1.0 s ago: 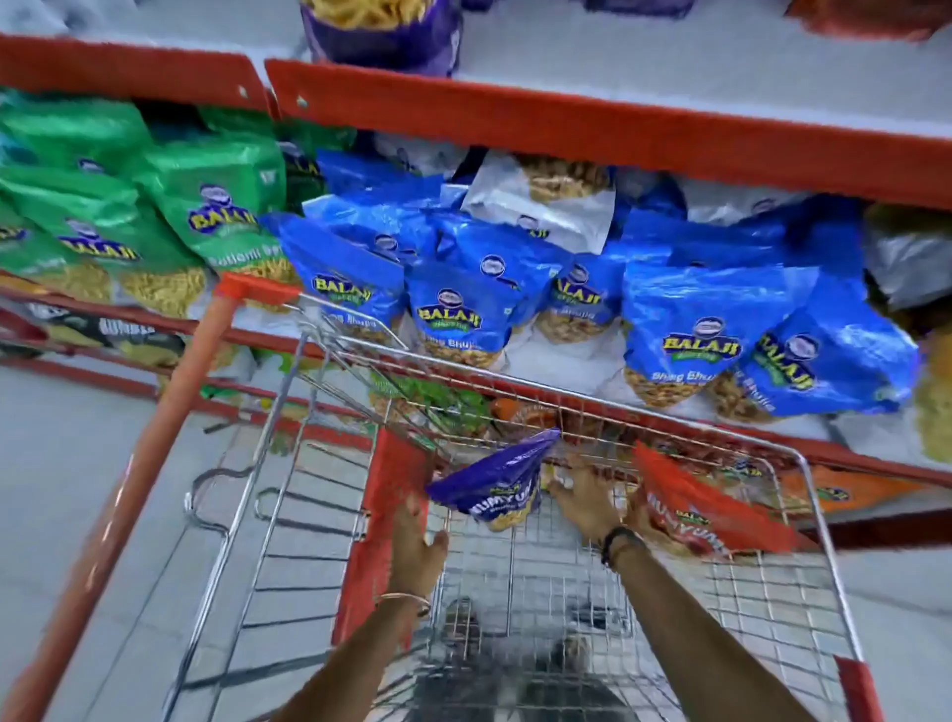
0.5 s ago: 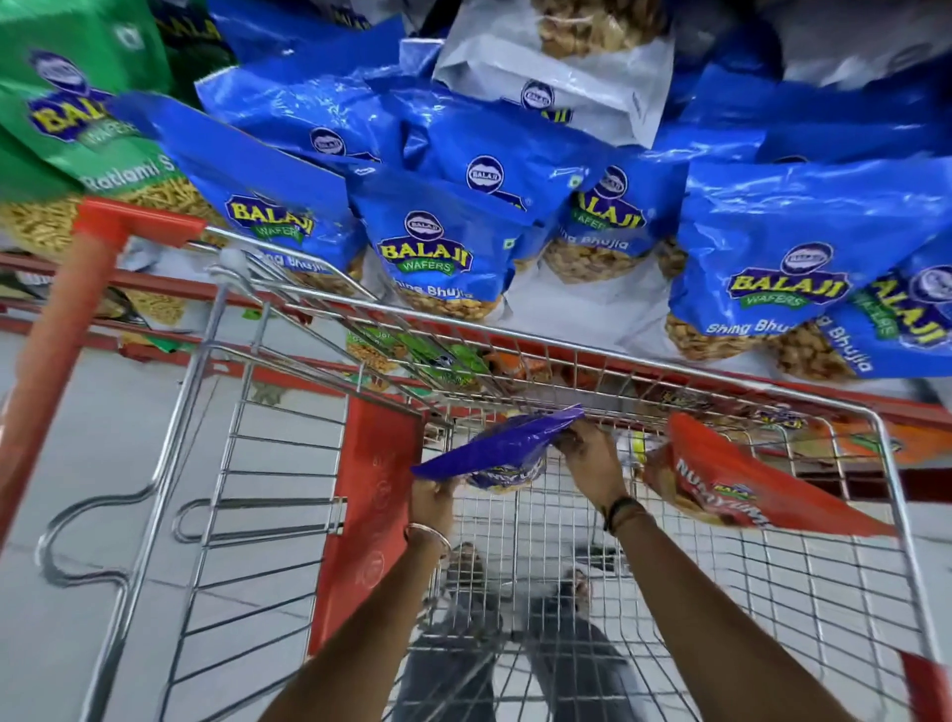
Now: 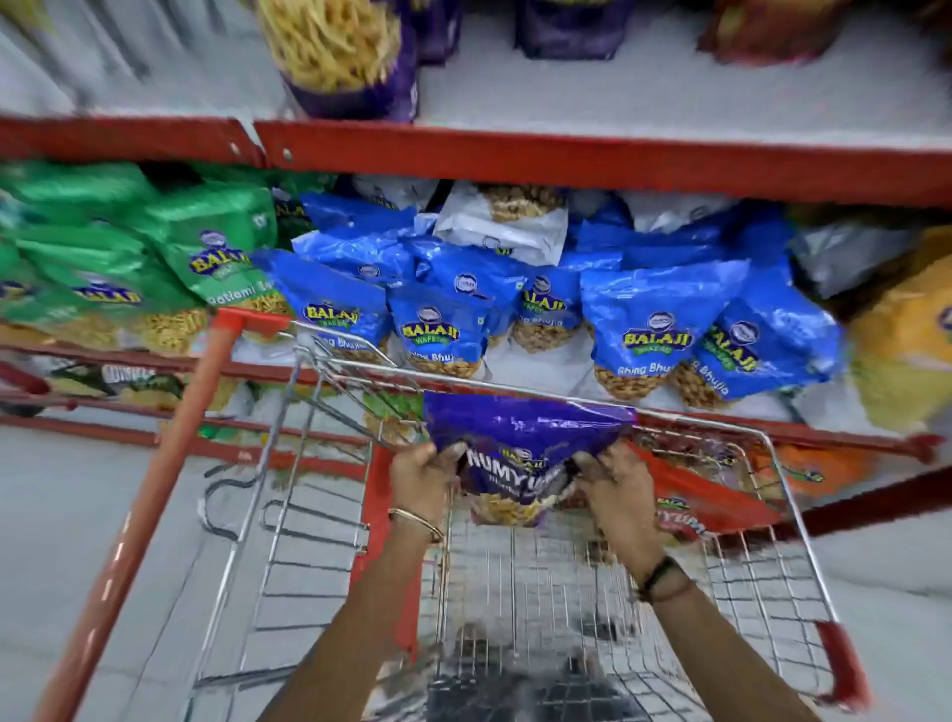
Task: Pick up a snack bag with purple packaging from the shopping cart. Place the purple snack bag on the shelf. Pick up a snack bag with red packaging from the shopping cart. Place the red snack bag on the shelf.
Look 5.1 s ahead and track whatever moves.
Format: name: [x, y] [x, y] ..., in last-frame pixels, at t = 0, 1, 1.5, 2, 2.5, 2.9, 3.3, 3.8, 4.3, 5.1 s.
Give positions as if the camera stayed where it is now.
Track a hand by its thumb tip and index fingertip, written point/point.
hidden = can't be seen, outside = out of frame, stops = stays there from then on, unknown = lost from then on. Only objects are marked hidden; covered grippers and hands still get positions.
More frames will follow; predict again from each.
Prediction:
purple Numyums snack bag: [521, 459] outside outside outside outside stops
red Numyums snack bag: [692, 502] [692, 502] [692, 502] [692, 502] [692, 502] [680, 501] [662, 510] [663, 502] [826, 317] outside
left hand: [453, 448]/[458, 454] outside outside outside [542, 94]/[544, 39] [605, 425]/[610, 414] [615, 497]/[610, 461] [625, 467]/[629, 457] [801, 240]/[832, 242] outside
right hand: [578, 460]/[581, 458] outside outside outside/[620, 17] [731, 126]/[700, 121] [700, 533]/[704, 546] [728, 540]/[734, 512] [758, 519]/[764, 534] outside outside

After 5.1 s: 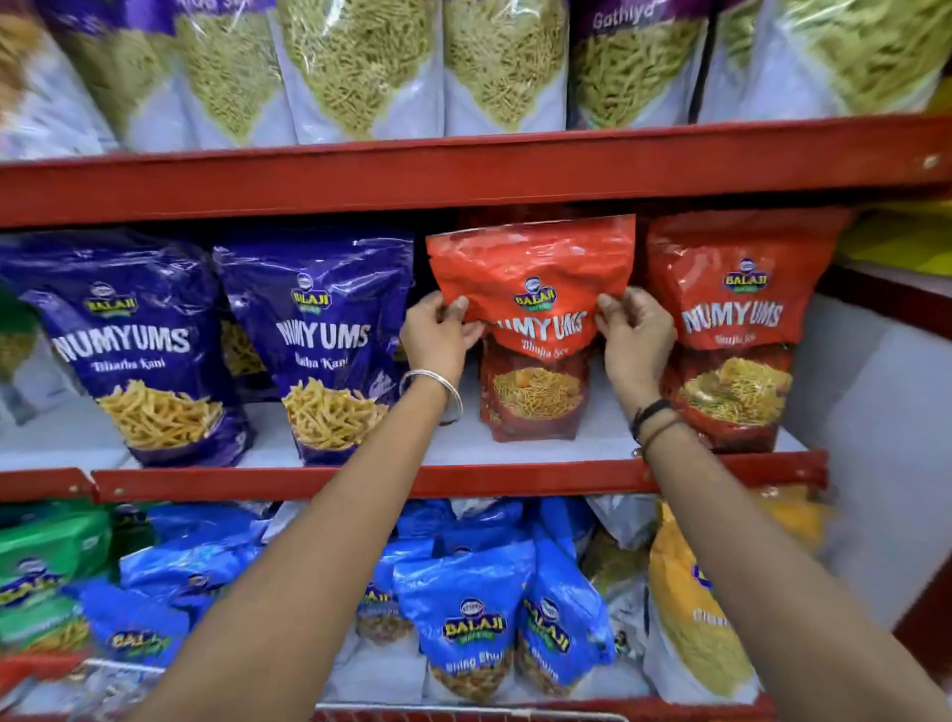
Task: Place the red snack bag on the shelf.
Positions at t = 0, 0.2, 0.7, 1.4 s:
left hand: [462, 304]/[469, 300] [468, 287]/[475, 285] [478, 353]/[472, 339] [478, 397]/[491, 385]
right hand: [602, 298]/[599, 305] [595, 284]/[590, 277] [602, 336]/[576, 376] [607, 382]/[592, 405]

